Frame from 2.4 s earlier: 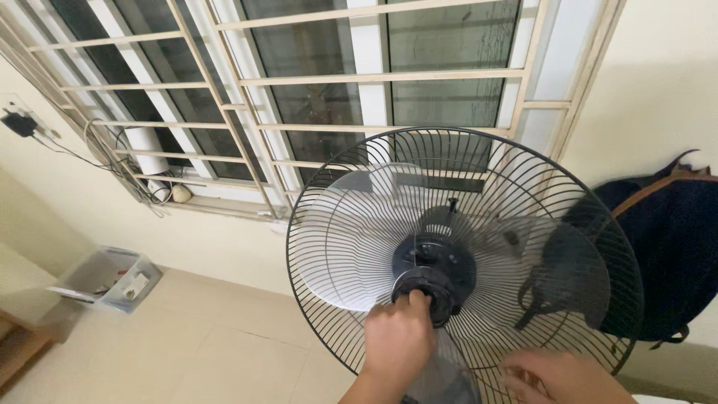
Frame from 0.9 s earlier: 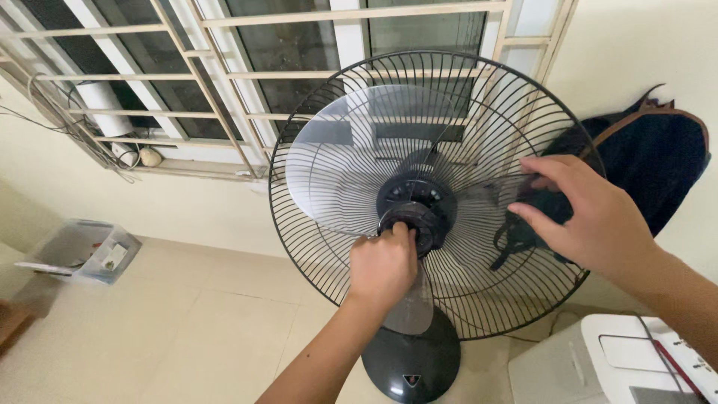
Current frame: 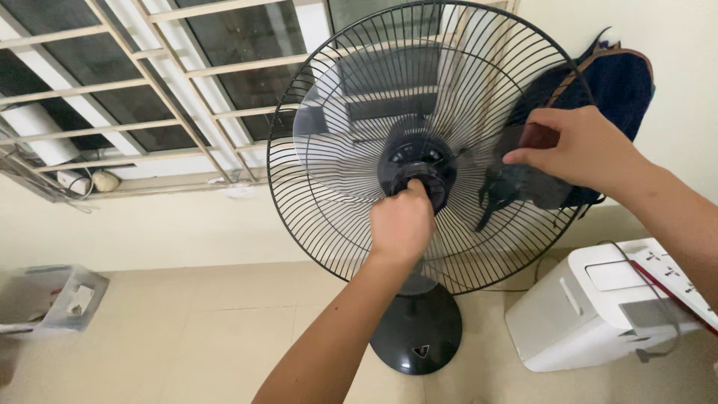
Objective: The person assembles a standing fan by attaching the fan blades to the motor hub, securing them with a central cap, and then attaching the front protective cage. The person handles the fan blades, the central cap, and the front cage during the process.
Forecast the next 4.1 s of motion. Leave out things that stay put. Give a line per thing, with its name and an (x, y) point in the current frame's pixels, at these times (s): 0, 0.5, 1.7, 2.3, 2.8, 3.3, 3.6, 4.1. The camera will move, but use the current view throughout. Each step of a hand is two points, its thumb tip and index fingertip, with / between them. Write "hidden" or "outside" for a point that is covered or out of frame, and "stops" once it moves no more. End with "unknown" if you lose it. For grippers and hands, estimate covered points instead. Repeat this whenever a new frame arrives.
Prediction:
right hand: (510, 161)/(530, 149) (513, 175)/(540, 168) (487, 178)/(502, 173) (484, 196)/(498, 200) (489, 170)/(498, 156) (450, 178)/(465, 163) (448, 184)/(457, 172) (451, 189)/(465, 182)

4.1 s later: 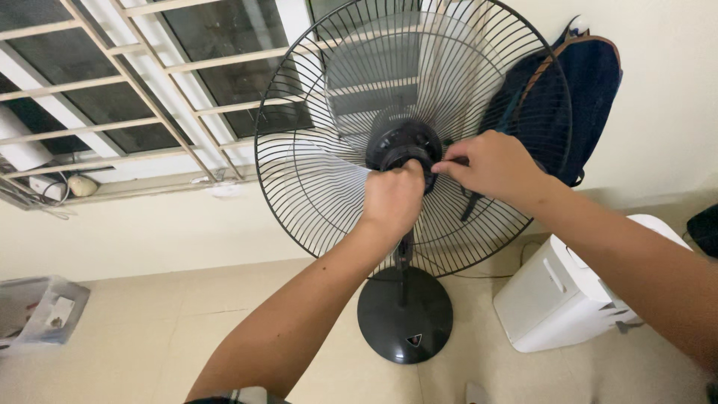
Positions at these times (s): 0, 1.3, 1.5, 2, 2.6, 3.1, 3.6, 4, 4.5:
left hand: (409, 185)/(409, 180) (410, 182)/(404, 184) (401, 187)/(403, 181) (403, 192)/(386, 170) (381, 182)/(348, 158) (339, 196)/(337, 167) (499, 202)/(484, 166) (697, 230)/(665, 186) outside
right hand: (434, 170)/(447, 164) (448, 173)/(467, 164) (453, 173)/(474, 166) (478, 169)/(495, 136) (531, 179)/(563, 133) (667, 210)/(714, 168) outside outside outside

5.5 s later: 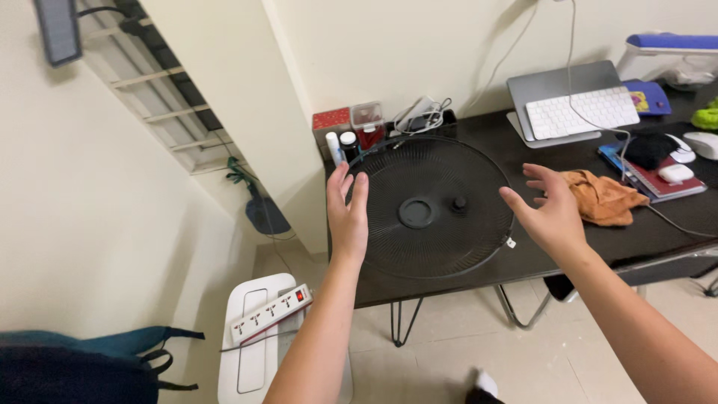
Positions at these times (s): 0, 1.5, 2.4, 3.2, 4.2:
small black central cap: (459, 204) (459, 204) (466, 211) (394, 209) (272, 333)
left hand: (361, 178)/(344, 163) (440, 161)/(415, 168) (432, 183)/(408, 189) (366, 215)/(345, 220) outside
right hand: (503, 193)/(527, 165) (468, 178)/(474, 161) (470, 227)/(461, 211) (394, 220)/(393, 182) (275, 357)/(254, 299)

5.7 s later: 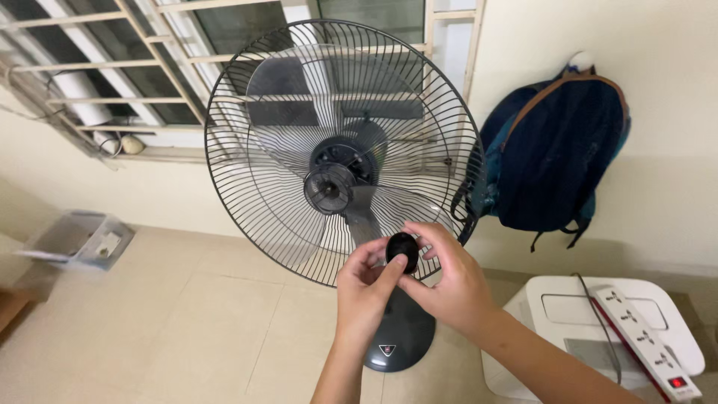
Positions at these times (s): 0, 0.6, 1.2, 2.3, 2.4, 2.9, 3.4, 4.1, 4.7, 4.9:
translucent three-blade fan propeller: (330, 187) (330, 187) (319, 177) (322, 179) stops
small black central cap: (402, 251) (374, 230) (345, 225) (325, 192) (328, 193) (327, 192) (328, 193) (305, 207) (308, 199) (309, 198)
left hand: (399, 259)/(392, 240) (373, 230)/(379, 217) (351, 226)/(343, 219) (336, 202)/(315, 172) (339, 204)/(320, 173) (344, 206)/(333, 183) (344, 203)/(328, 184) (290, 211)/(300, 202) (294, 204)/(304, 204) (296, 206)/(309, 199)
right hand: (399, 278)/(408, 222) (429, 225)/(443, 188) (419, 198)/(428, 187) (368, 202)/(372, 188) stops

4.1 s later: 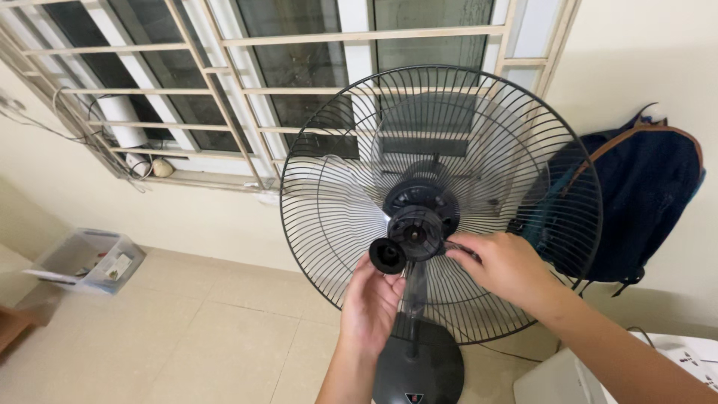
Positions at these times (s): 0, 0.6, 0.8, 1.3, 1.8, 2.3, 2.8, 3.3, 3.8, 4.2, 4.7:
small black central cap: (387, 256) (386, 246) (386, 244) (403, 245) (395, 261) (399, 255) (405, 251) (405, 250) (408, 247) stops
left hand: (372, 259)/(380, 249) (370, 250)/(382, 251) (372, 252)/(385, 245) (403, 255)/(394, 238) (395, 273)/(386, 254) (400, 269)/(387, 253) (413, 259)/(398, 244) (414, 255)/(397, 245) (422, 252)/(406, 232) (425, 251)/(411, 233) (423, 254)/(417, 235)

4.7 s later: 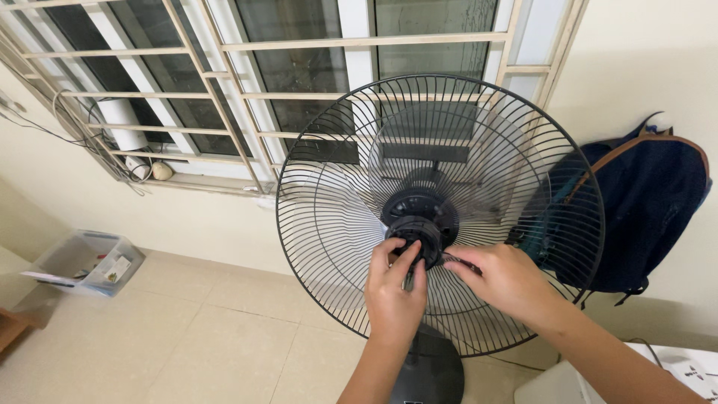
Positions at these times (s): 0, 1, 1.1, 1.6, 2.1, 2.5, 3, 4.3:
right hand: (448, 269)/(448, 254) (447, 266)/(447, 253) (447, 266)/(446, 252) (448, 266)/(447, 252) (446, 267)/(446, 253) (481, 247)/(464, 240) (617, 234)/(526, 231) (575, 240)/(506, 238)

